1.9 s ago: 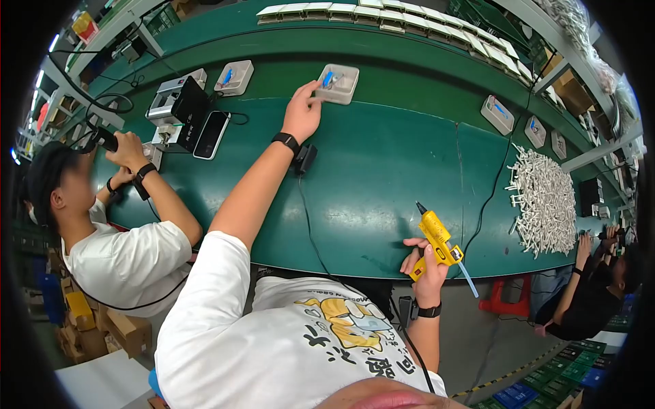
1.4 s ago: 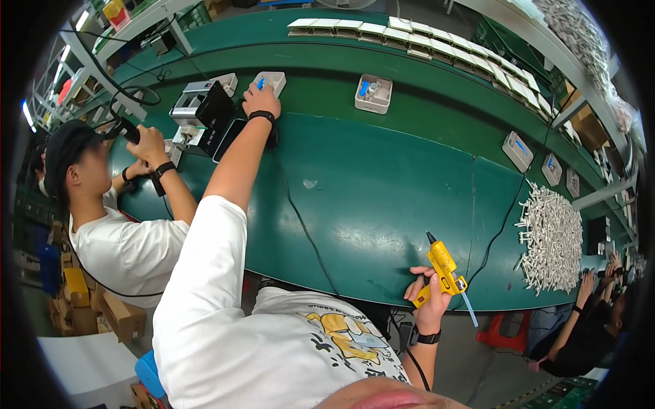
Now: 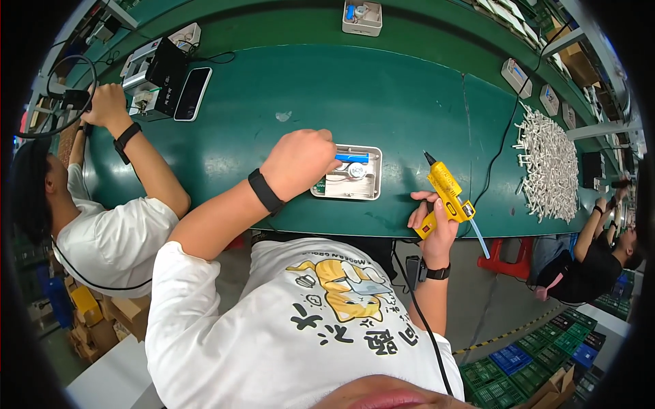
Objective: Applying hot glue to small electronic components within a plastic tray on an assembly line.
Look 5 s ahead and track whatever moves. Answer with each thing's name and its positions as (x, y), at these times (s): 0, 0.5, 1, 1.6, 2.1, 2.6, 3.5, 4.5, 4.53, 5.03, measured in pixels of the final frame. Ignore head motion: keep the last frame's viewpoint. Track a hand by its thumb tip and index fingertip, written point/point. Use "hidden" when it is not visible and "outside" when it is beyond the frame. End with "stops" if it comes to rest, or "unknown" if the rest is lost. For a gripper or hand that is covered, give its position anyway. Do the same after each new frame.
yellow hot glue gun: (446, 191) (437, 186) (410, 198) (380, 185) (386, 182) (392, 185) (412, 192) (415, 192) stops
blue cylindrical battery: (351, 157) (355, 138) (332, 133) (336, 142) (340, 143) (336, 141) (341, 149) (343, 156) stops
left hand: (330, 165)/(320, 159) (342, 152)/(335, 151) (327, 152)/(321, 153) (331, 156)/(324, 157) (331, 158)/(326, 158) (332, 158)/(324, 158) (338, 164)/(343, 156) (340, 166)/(339, 157) stops
right hand: (439, 201)/(430, 197) (425, 198)/(418, 194) (409, 212)/(400, 204) (370, 197)/(370, 191) (373, 192)/(375, 190) (381, 196)/(382, 198) (397, 202)/(401, 198) (398, 203)/(402, 199) (398, 202)/(402, 198) (407, 199)/(405, 192)

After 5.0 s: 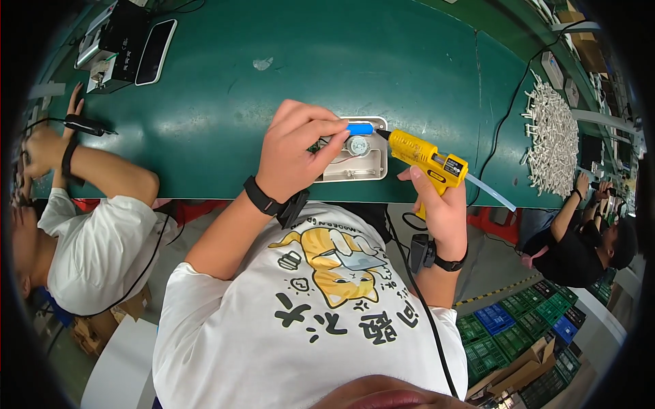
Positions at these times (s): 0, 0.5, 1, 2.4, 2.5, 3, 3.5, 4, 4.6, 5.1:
yellow hot glue gun: (427, 158) (425, 145) (430, 159) (431, 156) (431, 155) (429, 159) (397, 151) (408, 147) (457, 163) (460, 162)
white plastic tray with electronics: (349, 149) (349, 147) (353, 147) (353, 148) (353, 147) (351, 148) (347, 149) (344, 146) (361, 150) outside
blue cylindrical battery: (355, 129) (354, 131) (352, 126) (344, 126) (345, 127) (345, 128) (338, 130) (336, 126) (364, 130) outside
left hand: (339, 131)/(341, 122) (337, 123)/(346, 113) (343, 123)/(349, 114) (325, 138)/(348, 114) (327, 138)/(347, 115) (325, 137)/(348, 115) (324, 140)/(349, 113) (324, 139)/(349, 112) (312, 135)/(328, 112) outside
right hand: (413, 168)/(410, 158) (410, 155)/(407, 152) (414, 170)/(413, 162) (418, 167)/(411, 168) (417, 166)/(411, 168) (413, 170)/(406, 157) (383, 167)/(381, 167) (392, 163)/(388, 155) (447, 172)/(433, 169) (450, 171)/(436, 165)

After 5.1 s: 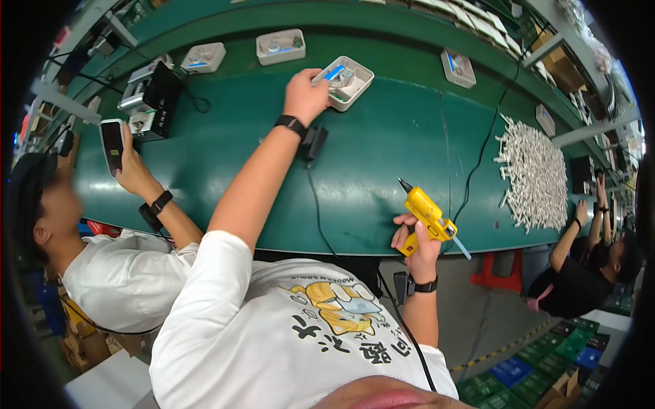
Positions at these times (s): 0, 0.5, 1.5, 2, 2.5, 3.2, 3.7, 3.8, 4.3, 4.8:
yellow hot glue gun: (428, 215) (427, 210) (435, 211) (415, 211) (350, 194) (355, 197) (357, 193) (363, 194) (390, 198) (387, 203)
white plastic tray with electronics: (343, 83) (363, 59) stops
white plastic tray with electronics: (280, 46) (280, 46) (315, 184) (317, 198) stops
blue cylindrical battery: (333, 74) (356, 47) (356, 47) (356, 47) (356, 47) (356, 47) (356, 47) (356, 47) hidden hidden
blue cylindrical battery: (278, 51) (278, 51) (313, 169) (317, 183) (308, 168) (316, 177) stops
left hand: (321, 81)/(321, 74) (269, 61)/(265, 52) (318, 211)/(315, 162) (307, 185)/(296, 182) (298, 177)/(293, 180) (300, 181)/(298, 182) (305, 176)/(301, 177) stops
right hand: (419, 224)/(407, 221) (419, 217)/(408, 215) (430, 217)/(417, 215) (409, 220)/(398, 215) (343, 206)/(340, 201) (348, 206)/(347, 210) (351, 205)/(353, 210) (356, 206)/(355, 210) (378, 210)/(377, 211) (376, 214)/(375, 213)

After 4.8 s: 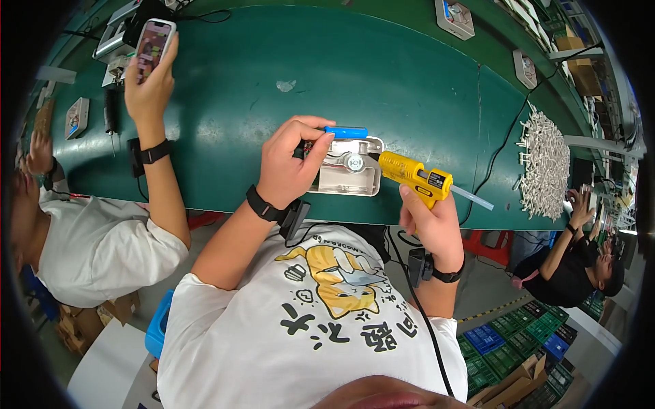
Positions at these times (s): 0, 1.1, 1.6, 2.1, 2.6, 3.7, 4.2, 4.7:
yellow hot glue gun: (414, 176) (395, 195) (399, 189) (405, 187) (402, 189) (409, 187) stops
blue cylindrical battery: (346, 133) (349, 139) (347, 138) (346, 137) (344, 136) (347, 147) stops
right hand: (403, 187)/(398, 183) (390, 206)/(407, 212) (394, 201)/(405, 204) (398, 199)/(399, 195) (390, 197)/(393, 196) (394, 198)/(388, 191) (394, 194)/(392, 194) (395, 193)/(394, 191)

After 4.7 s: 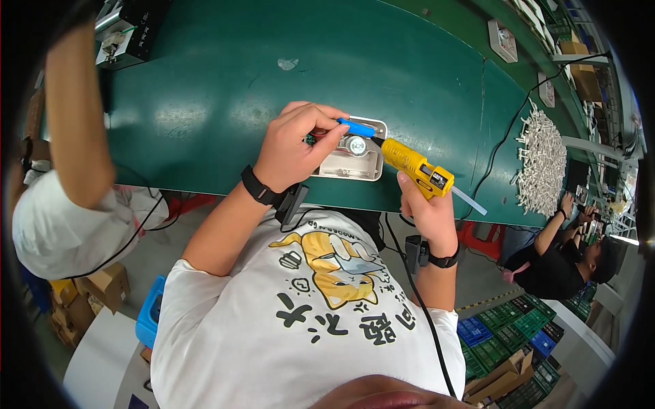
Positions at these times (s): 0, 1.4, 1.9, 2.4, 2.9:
yellow hot glue gun: (417, 168) (430, 161) (424, 143) (429, 169) (420, 174)
left hand: (342, 131)/(331, 131) (340, 126)/(347, 118) stops
right hand: (401, 176)/(398, 174) (419, 168)/(409, 168) (414, 151)/(410, 161) (414, 176)/(408, 167) (404, 183)/(403, 169)

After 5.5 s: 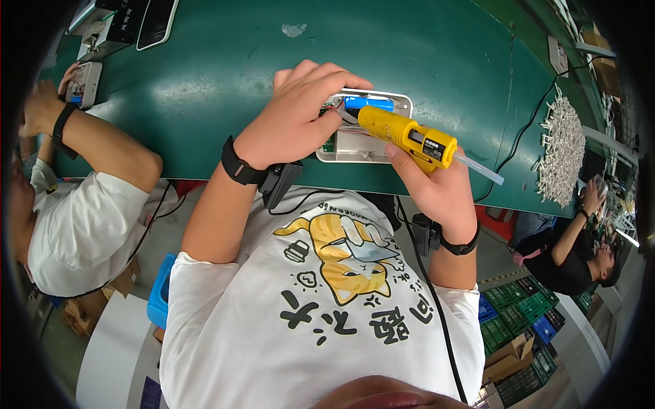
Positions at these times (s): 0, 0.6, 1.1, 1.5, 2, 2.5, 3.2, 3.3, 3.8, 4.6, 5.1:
yellow hot glue gun: (407, 137) (418, 136) (457, 168) (490, 179) (478, 173) (479, 168) (477, 161) (479, 161) (480, 163) (477, 156) (458, 145)
white plastic tray with electronics: (364, 127) (362, 130) (364, 121) (485, 59) (559, 49) stops
white plastic tray with electronics: hidden hidden outside outside outside outside outside outside (312, 47) (359, 131) (355, 129)
white plastic tray with electronics: hidden hidden hidden outside outside outside outside outside (235, 46) stops
blue cylindrical battery: (368, 104) (360, 106) (371, 97) (488, 44) (559, 41) stops
left hand: (323, 113)/(363, 90) (321, 116)/(362, 92) (313, 92)/(337, 73) (457, 31)/(461, 26) outside outside outside (371, 17)/outside (326, 125)/(316, 91) (347, 125)/(345, 95) (343, 107)/(326, 105)
right hand: (388, 153)/(394, 138) (398, 148)/(405, 146) (431, 172)/(436, 157) (480, 180)/(468, 168) (469, 172)/(457, 162) (470, 166)/(458, 159) (468, 159)/(458, 153) (468, 158)/(458, 151) (470, 161)/(459, 154) (468, 156)/(457, 151) (446, 154)/(438, 146)

